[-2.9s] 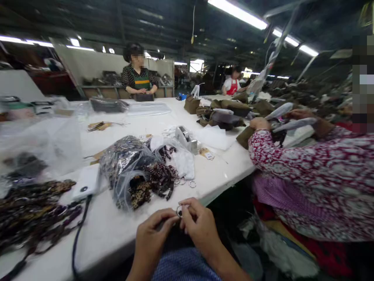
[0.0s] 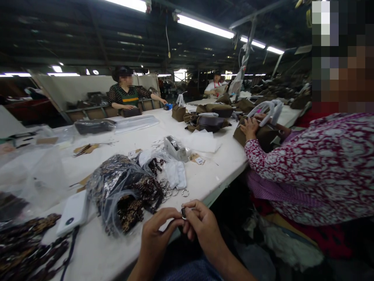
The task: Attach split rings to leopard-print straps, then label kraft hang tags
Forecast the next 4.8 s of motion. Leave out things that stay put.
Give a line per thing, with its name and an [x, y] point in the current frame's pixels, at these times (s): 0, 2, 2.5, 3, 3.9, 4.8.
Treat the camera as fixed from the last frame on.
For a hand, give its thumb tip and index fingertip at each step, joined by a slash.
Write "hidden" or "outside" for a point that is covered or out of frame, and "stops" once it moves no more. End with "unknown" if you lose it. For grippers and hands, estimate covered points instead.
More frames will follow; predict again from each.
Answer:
silver split ring: [183, 212] hidden [130, 228] hidden hidden hidden
dark braided strap with charm: [181, 226] hidden [142, 242] hidden hidden hidden

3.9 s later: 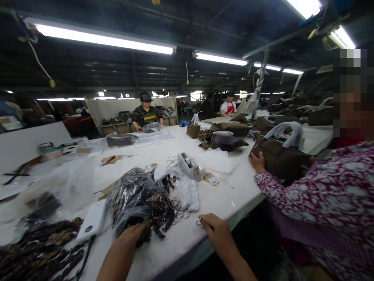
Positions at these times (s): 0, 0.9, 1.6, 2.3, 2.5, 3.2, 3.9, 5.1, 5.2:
silver split ring: [199, 222] hidden hidden hidden [190, 226] [189, 227] [191, 239] [186, 235] [186, 237]
leopard-print charm: hidden [177, 220] [180, 232] [177, 230] [184, 242] [183, 251] [184, 259] [184, 256] [183, 255]
leopard-print charm: hidden [187, 227] [188, 226] [193, 226] [194, 225] hidden hidden [193, 222] [193, 222]
left hand: [134, 238]/[147, 228] [173, 215]/[172, 212] [179, 225]/[187, 228] [175, 229]/[176, 225] [181, 238]/[184, 237] [184, 235]/[185, 235] [187, 244]/[190, 251] [182, 242]/[185, 245] [182, 243]/[185, 246]
right hand: [202, 221]/[196, 220] [191, 224]/[187, 224] [190, 230]/[184, 232] [193, 225]/[189, 226] [194, 223]/[189, 223] [195, 223]/[190, 223] [194, 223]/[188, 227] [192, 243]/[183, 240] [191, 242]/[185, 238]

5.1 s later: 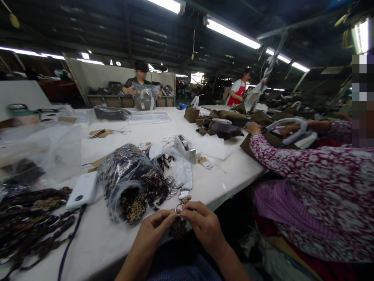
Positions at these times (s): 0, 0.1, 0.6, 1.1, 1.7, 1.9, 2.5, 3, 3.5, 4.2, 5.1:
silver split ring: [179, 209] [179, 211] [182, 210] [185, 203] [180, 215] [181, 216] [180, 208] [178, 206] [180, 208] [181, 220] [185, 196]
leopard-print charm: [178, 226] [177, 225] [180, 223] [179, 218] [176, 225] [176, 225] [176, 222] [176, 218] [176, 219] hidden hidden
left hand: [177, 215]/[179, 217] [177, 216]/[179, 218] [179, 217]/[182, 216] [176, 215]/[179, 215] [175, 219]/[177, 222] [175, 217]/[176, 221] [175, 213]/[175, 217] [175, 209]/[174, 212] [175, 213]/[176, 216] [177, 216]/[175, 220] [161, 172]/[161, 174]
right hand: [186, 216]/[178, 213] [186, 215]/[180, 212] [185, 209]/[177, 210] [189, 201]/[186, 202] [182, 209]/[181, 212] [183, 209]/[181, 213] [182, 200]/[180, 205] [183, 200]/[178, 198] [185, 205]/[178, 210] [183, 214]/[180, 215] [189, 191]/[187, 194]

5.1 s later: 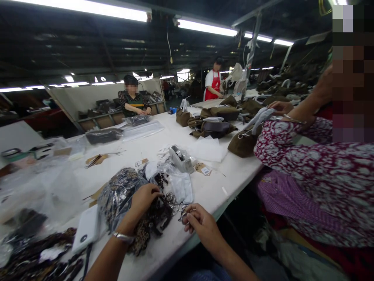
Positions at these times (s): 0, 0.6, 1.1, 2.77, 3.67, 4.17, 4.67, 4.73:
silver split ring: [185, 218] [176, 204] [172, 214] hidden hidden hidden hidden hidden
dark braided strap: [161, 199] [163, 212] [165, 229] hidden hidden hidden hidden hidden
left hand: [159, 193]/[160, 194] [161, 197]/[163, 198] [170, 214]/[169, 215] [85, 230]/[82, 219] [176, 233]/[180, 233] [175, 225]/[178, 220] [180, 224]/[182, 221] [178, 224]/[180, 221]
right hand: [187, 213]/[187, 214] [176, 197]/[177, 199] [170, 204]/[174, 209] [188, 212]/[187, 205] [189, 218]/[186, 205] [188, 212]/[189, 212] [181, 215]/[182, 216] [180, 216]/[181, 217]

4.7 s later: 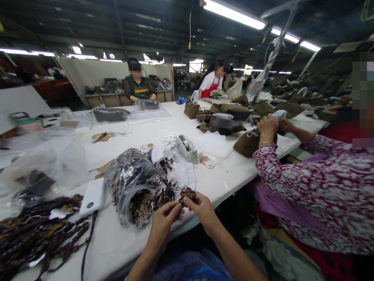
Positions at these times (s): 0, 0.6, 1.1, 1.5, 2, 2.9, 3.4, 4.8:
leopard-print charm: [187, 196] [182, 201] [179, 205] [175, 209] [179, 219] [179, 215] hidden hidden
silver split ring: hidden [174, 185] [181, 189] [176, 196] [177, 200] [181, 207] [182, 204] [186, 190]
left hand: [181, 206]/[182, 203] [161, 206]/[162, 206] [171, 205]/[172, 206] [174, 205]/[175, 204] [176, 204]/[181, 207] [176, 211]/[177, 209] [180, 208]/[181, 206] [182, 192]/[185, 191]
right hand: [185, 199]/[184, 200] [178, 189]/[172, 190] [182, 187]/[180, 189] [178, 195]/[175, 197] [180, 199]/[177, 201] [181, 200]/[183, 207] [183, 206]/[179, 203] [189, 183]/[187, 185]

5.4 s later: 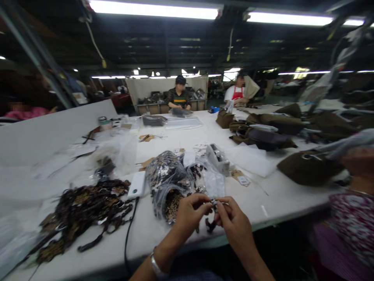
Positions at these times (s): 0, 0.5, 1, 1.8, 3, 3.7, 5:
silver split ring: [214, 203] [176, 190] hidden hidden hidden hidden hidden
dark braided strap: [211, 222] [193, 219] hidden hidden hidden hidden hidden
leopard-print charm: hidden hidden hidden [176, 200] [204, 204] hidden [202, 226]
silver split ring: hidden hidden hidden hidden hidden [215, 205] [208, 214]
left hand: [211, 205]/[211, 203] [171, 193]/[173, 187] [146, 190]/[144, 181] [174, 201]/[175, 193] [199, 212]/[196, 207] [192, 205]/[190, 200] [206, 212]/[206, 211]
right hand: [215, 203]/[214, 203] [212, 206]/[212, 190] [207, 201]/[204, 198] [205, 203]/[199, 201] [211, 200]/[209, 198] [218, 202]/[215, 204] [213, 214]/[205, 204]

